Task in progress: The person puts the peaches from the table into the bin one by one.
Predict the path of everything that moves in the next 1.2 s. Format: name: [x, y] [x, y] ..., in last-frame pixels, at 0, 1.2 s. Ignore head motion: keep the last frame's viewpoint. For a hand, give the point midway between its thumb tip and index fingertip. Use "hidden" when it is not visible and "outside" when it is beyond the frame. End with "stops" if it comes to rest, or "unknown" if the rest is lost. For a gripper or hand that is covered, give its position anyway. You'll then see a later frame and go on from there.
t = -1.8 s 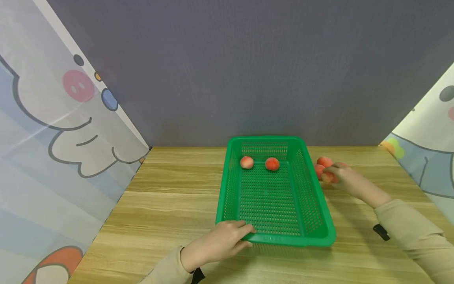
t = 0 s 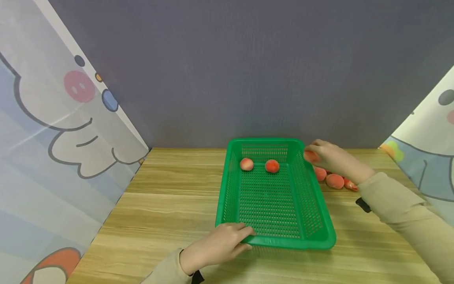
pink-orange peach: [311, 155] [271, 157]
right hand: [312, 158] [271, 160]

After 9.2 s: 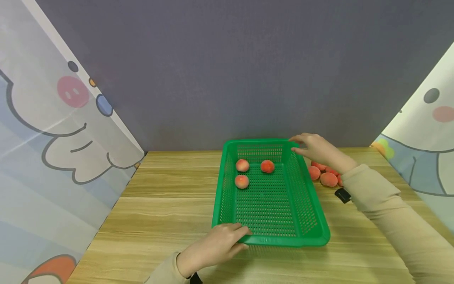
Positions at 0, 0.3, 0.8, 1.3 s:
right hand: [293, 146] [304, 145] [324, 149] [340, 158]

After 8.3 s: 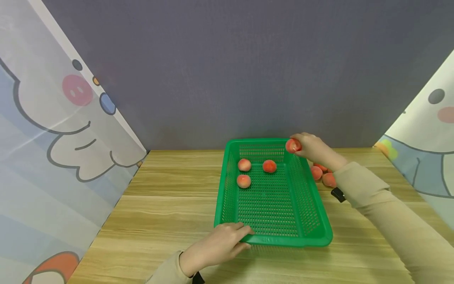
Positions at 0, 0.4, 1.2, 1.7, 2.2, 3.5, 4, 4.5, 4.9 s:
red peach with a pale patch: [294, 146] [280, 147] [269, 161] [267, 168] [267, 175] hidden hidden [271, 180] [274, 182]
right hand: [296, 145] [282, 148] [270, 162] [269, 172] [271, 179] unknown

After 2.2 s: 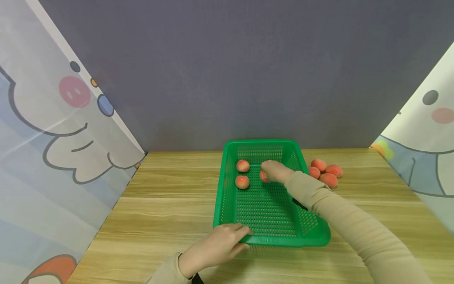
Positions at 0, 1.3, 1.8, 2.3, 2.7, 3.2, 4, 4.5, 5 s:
red peach with a pale patch: [265, 175] hidden hidden [269, 180] [272, 183] stops

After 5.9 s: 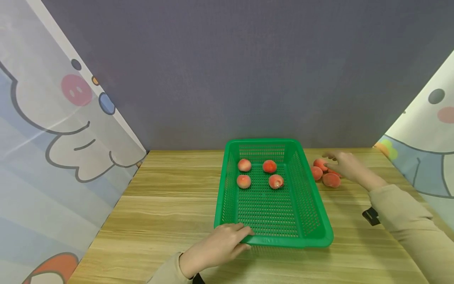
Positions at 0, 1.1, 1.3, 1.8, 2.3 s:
right hand: [327, 161] [332, 176] [331, 177] [330, 182] [330, 181]

